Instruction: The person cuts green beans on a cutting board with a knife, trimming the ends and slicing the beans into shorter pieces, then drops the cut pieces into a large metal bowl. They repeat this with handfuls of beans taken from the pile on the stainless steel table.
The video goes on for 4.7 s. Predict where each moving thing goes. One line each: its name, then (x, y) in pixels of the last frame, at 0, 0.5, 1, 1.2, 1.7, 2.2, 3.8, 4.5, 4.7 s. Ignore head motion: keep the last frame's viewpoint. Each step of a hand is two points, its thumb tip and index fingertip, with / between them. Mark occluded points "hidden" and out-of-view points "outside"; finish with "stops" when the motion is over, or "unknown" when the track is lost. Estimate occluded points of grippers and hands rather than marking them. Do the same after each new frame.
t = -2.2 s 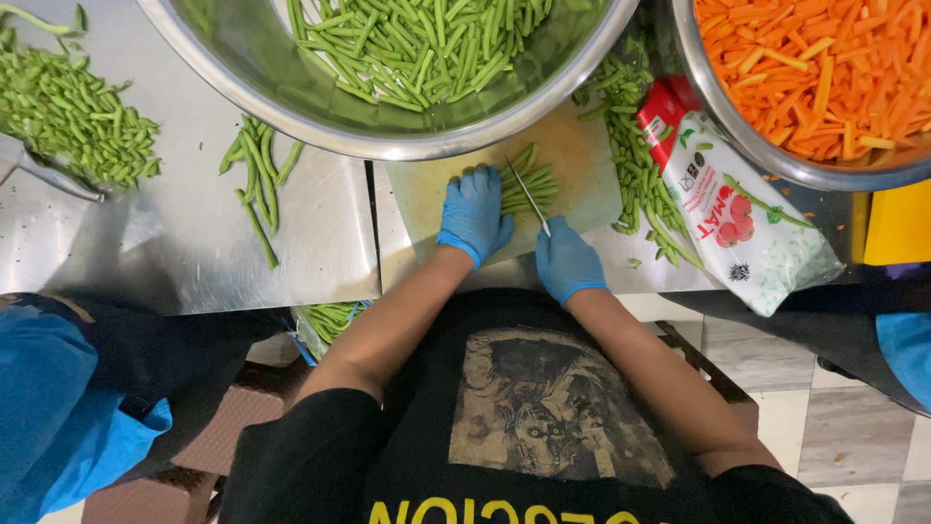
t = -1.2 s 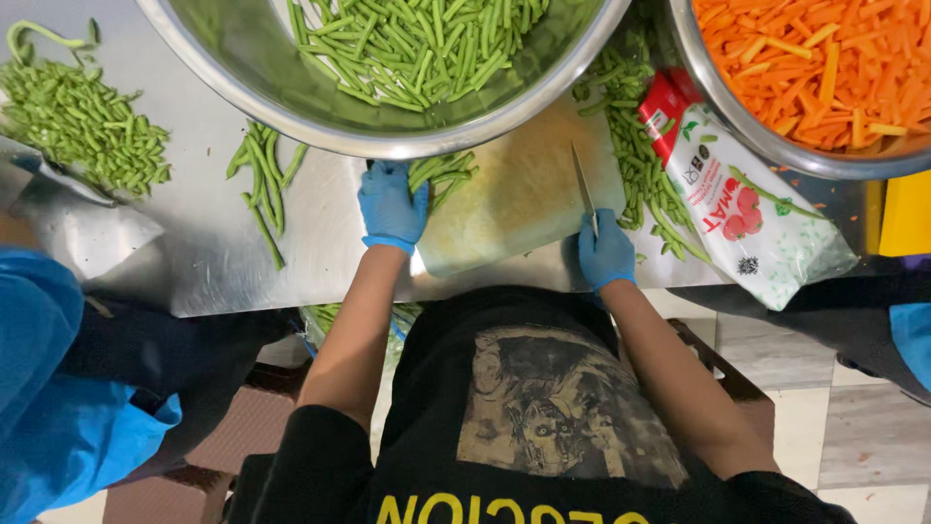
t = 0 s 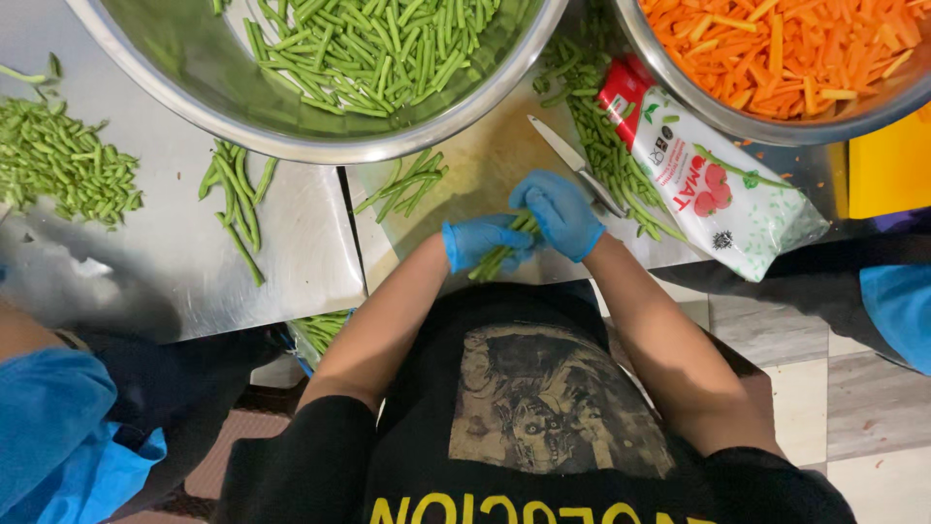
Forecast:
kitchen knife: (576, 164) (574, 167) (523, 204) (517, 205) (517, 209) (500, 186) (611, 187) stops
thick bunch of green beans: (512, 239) (505, 176) (495, 193) (492, 191) (502, 182) (504, 181) (521, 161) hidden hidden
left hand: (532, 237)/(543, 230) (512, 197)/(500, 167) (487, 226)/(473, 167) (483, 215)/(470, 169) (496, 210)/(485, 176) (497, 213)/(485, 192) (543, 193)/(536, 159) unknown
right hand: (538, 192)/(526, 191) (585, 198)/(594, 182) (534, 231)/(544, 229) (529, 232)/(539, 232) (528, 236)/(537, 233) (509, 212)/(520, 212) (603, 210)/(612, 213) stops

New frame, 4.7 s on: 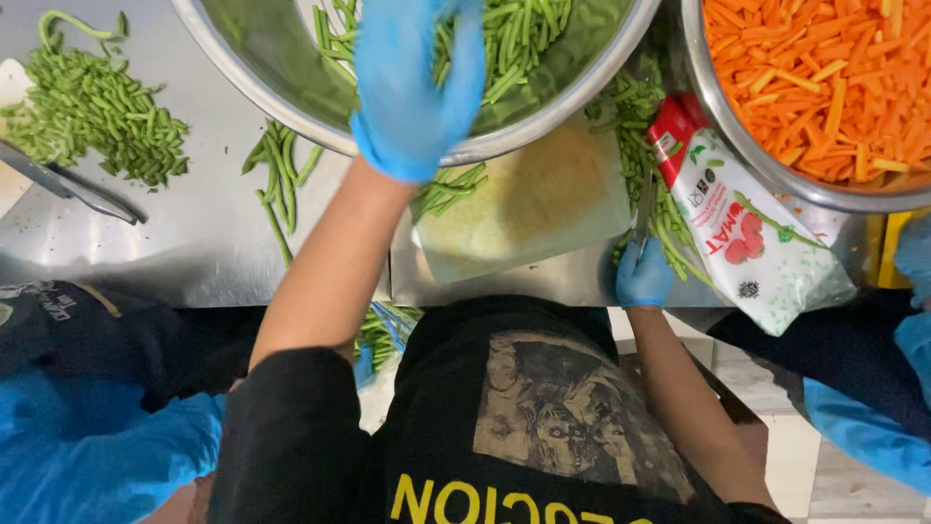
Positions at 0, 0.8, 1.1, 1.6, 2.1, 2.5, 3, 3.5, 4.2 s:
kitchen knife: (643, 218) (647, 216) (650, 211) (597, 215) (585, 206) (575, 209) (547, 225) (543, 223) (540, 219)
small bunch of green beans: (451, 189) (453, 188) (452, 190) (543, 201) (533, 201) (538, 198) (526, 207) stops
left hand: (467, 52)/(461, 38) (473, 217)/(465, 208) (473, 208)/(452, 174) (538, 221)/(541, 201) (545, 219)/(544, 194) (552, 221)/(553, 176) (514, 236)/(510, 185) (520, 228)/(516, 200) (522, 229)/(518, 203)
right hand: (631, 242)/(639, 247) (634, 242)/(642, 247) (636, 240)/(645, 245) (602, 238)/(612, 219) (585, 231)/(591, 221) (584, 232)/(590, 219) (556, 256)/(564, 250) (551, 254)/(557, 250) (549, 254)/(557, 250)

